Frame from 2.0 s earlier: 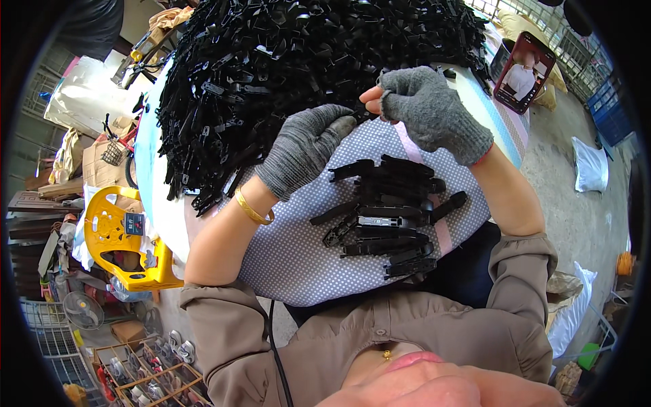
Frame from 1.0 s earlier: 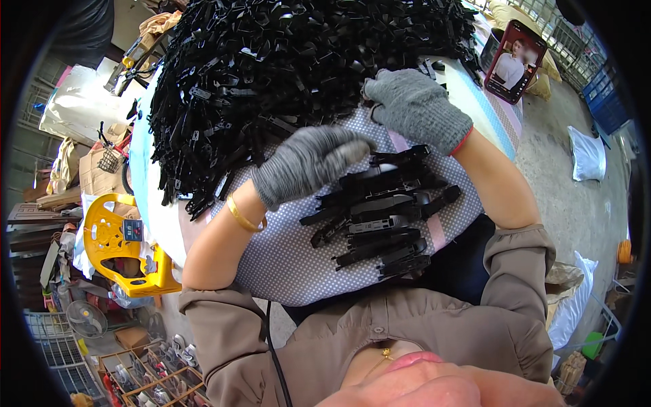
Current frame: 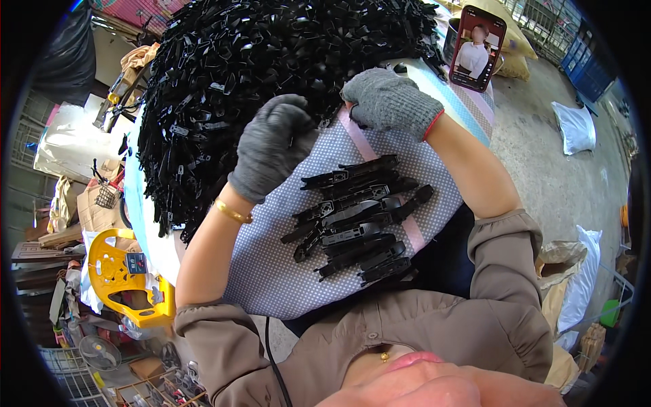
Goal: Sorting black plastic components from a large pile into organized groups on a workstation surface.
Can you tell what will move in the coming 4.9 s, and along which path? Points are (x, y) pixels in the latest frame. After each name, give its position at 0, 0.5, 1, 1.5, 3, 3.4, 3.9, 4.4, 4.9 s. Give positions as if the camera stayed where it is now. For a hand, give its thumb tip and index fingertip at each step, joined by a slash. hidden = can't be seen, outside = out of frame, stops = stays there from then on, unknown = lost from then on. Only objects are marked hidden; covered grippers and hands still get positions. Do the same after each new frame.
black plastic strip: hidden (271, 129) (292, 134) (304, 133) hidden hidden hidden hidden hidden
left hand: (312, 134)/(308, 117) (271, 130)/(272, 113) (281, 139)/(291, 128) (297, 147)/(304, 136) (309, 145)/(299, 121) (290, 135)/(290, 115) (302, 150)/(307, 133) (298, 150)/(304, 131) (300, 147)/(300, 140)
right hand: (355, 112)/(357, 103) (324, 156)/(321, 147) (329, 152)/(324, 146) (308, 116)/(320, 127) (325, 125)/(329, 108) (355, 124)/(377, 117) (317, 142)/(311, 126) (310, 116)/(309, 116) (309, 124)/(309, 125)

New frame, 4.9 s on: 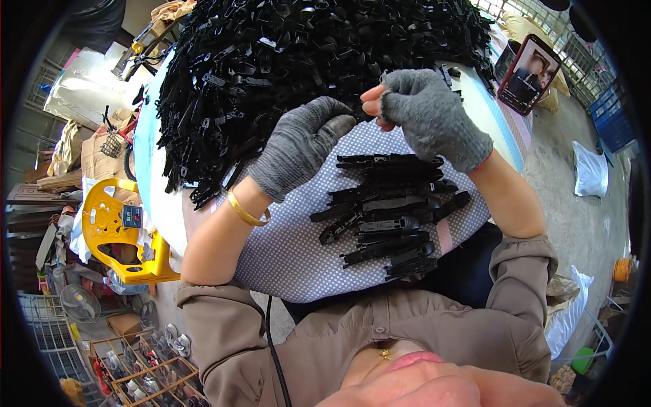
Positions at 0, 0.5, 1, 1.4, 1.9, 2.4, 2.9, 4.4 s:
black plastic strip: (359, 114) (366, 145) (373, 179) (379, 208) stops
black plastic strip: hidden hidden hidden hidden (330, 100) (367, 112) (371, 117) hidden
left hand: (351, 123)/(349, 116) (383, 148)/(384, 136) (395, 212)/(402, 183) (359, 121)/(358, 102) (327, 107)/(322, 88) (353, 128)/(361, 113) (356, 131)/(365, 115) (399, 172)/(399, 152)
right hand: (367, 102)/(365, 103) (359, 91)/(337, 105) (437, 71)/(449, 67) (432, 74)/(437, 70) (446, 77)/(458, 73) (416, 75)/(416, 72) (372, 104)/(368, 102) (438, 32)/(395, 50)

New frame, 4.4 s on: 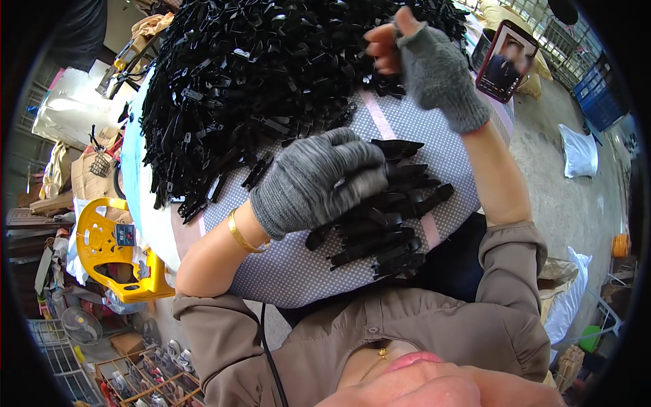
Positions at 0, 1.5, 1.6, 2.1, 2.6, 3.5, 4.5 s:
black plastic strip: hidden hidden (355, 124) (333, 104) (340, 115) (333, 193) (333, 193)
left hand: (375, 172)/(374, 151) (348, 148)/(361, 125) (345, 140)/(358, 118) (319, 114)/(327, 104) (330, 127)/(335, 121) (268, 136)/(276, 118) (299, 164)/(305, 150)
right hand: (404, 27)/(364, 49) (340, 113)/(345, 117) (340, 104)/(344, 113) (344, 80)/(353, 97) (344, 79)/(341, 104) (337, 123)/(337, 111) (348, 113)/(344, 114)

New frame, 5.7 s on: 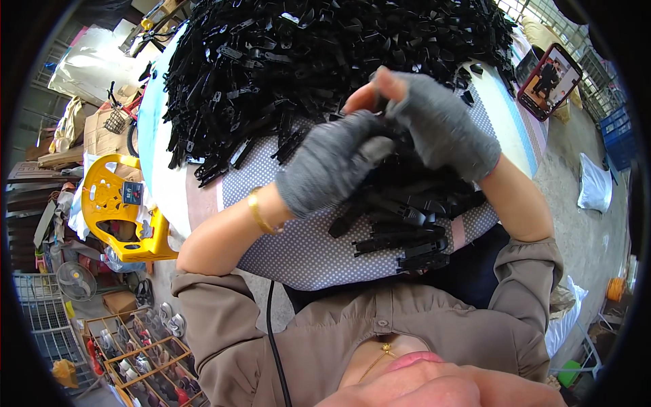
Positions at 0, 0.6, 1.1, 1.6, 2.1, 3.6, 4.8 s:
black plastic strip: (384, 120) (407, 161) (421, 191) (421, 191) (421, 191) hidden hidden
black plastic strip: (290, 144) (290, 144) (308, 145) (359, 116) (365, 110) (398, 189) hidden
left hand: (383, 144)/(386, 126) (403, 209)/(403, 164) (301, 152)/(293, 135) (358, 135)/(361, 115) (353, 123)/(359, 113) (335, 124)/(320, 109) (351, 152)/(353, 135)
right hand: (387, 81)/(356, 109) (366, 99)/(370, 97) (388, 110)/(385, 96) (377, 90)/(369, 87) (382, 89)/(373, 92) (370, 125)/(370, 116) (387, 77)/(373, 70)

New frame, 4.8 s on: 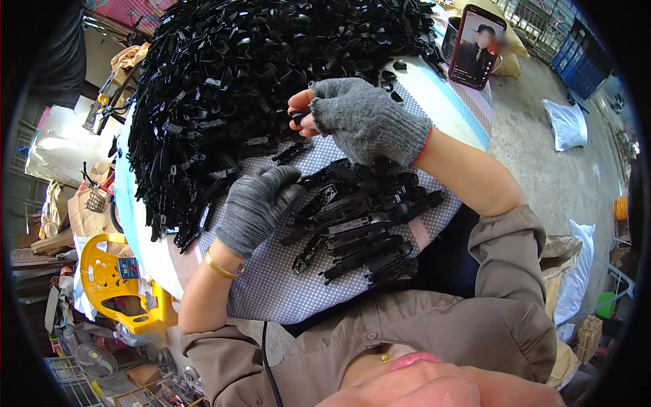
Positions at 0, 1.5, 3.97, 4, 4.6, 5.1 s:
black plastic strip: (290, 153) (293, 154) (333, 207) stops
left hand: (295, 189)/(294, 173) (277, 166)/(284, 154) (294, 186)/(281, 160) (287, 183)/(275, 160) (275, 176)/(272, 144) (276, 188)/(276, 169)
right hand: (303, 112)/(291, 108) (300, 142)/(298, 140) (305, 140)/(305, 130) (305, 136)/(305, 126) (301, 136)/(297, 124) (301, 142)/(308, 130)

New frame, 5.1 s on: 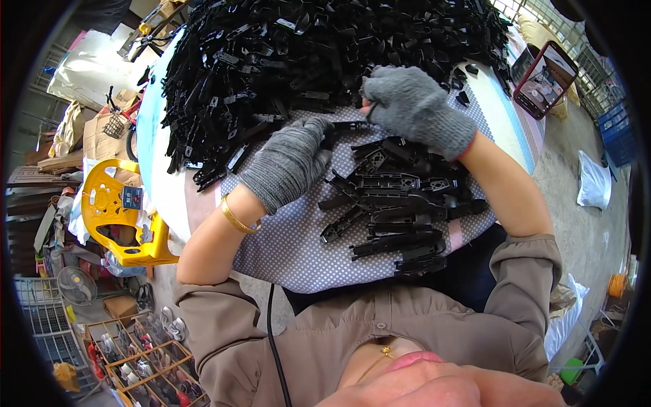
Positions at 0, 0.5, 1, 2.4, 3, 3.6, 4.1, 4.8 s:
black plastic strip: (348, 126) (355, 118) (357, 117) (381, 181) (381, 181) (381, 181) hidden hidden
black plastic strip: hidden hidden hidden (353, 127) (364, 113) (361, 110) (368, 134) (389, 190)
left hand: (325, 148)/(330, 129) (349, 135)/(354, 116) (345, 131)/(355, 118) (347, 129)/(341, 109) (362, 132)/(364, 113) (352, 122)/(354, 115) (382, 153)/(387, 131) (374, 167)/(382, 151)
right hand: (363, 110)/(374, 100) (362, 104)/(361, 104) (367, 105)/(365, 107) (385, 95)/(392, 86) (370, 93)/(364, 91) (370, 96)/(374, 107) (369, 111)/(330, 112) (383, 101)/(392, 91)

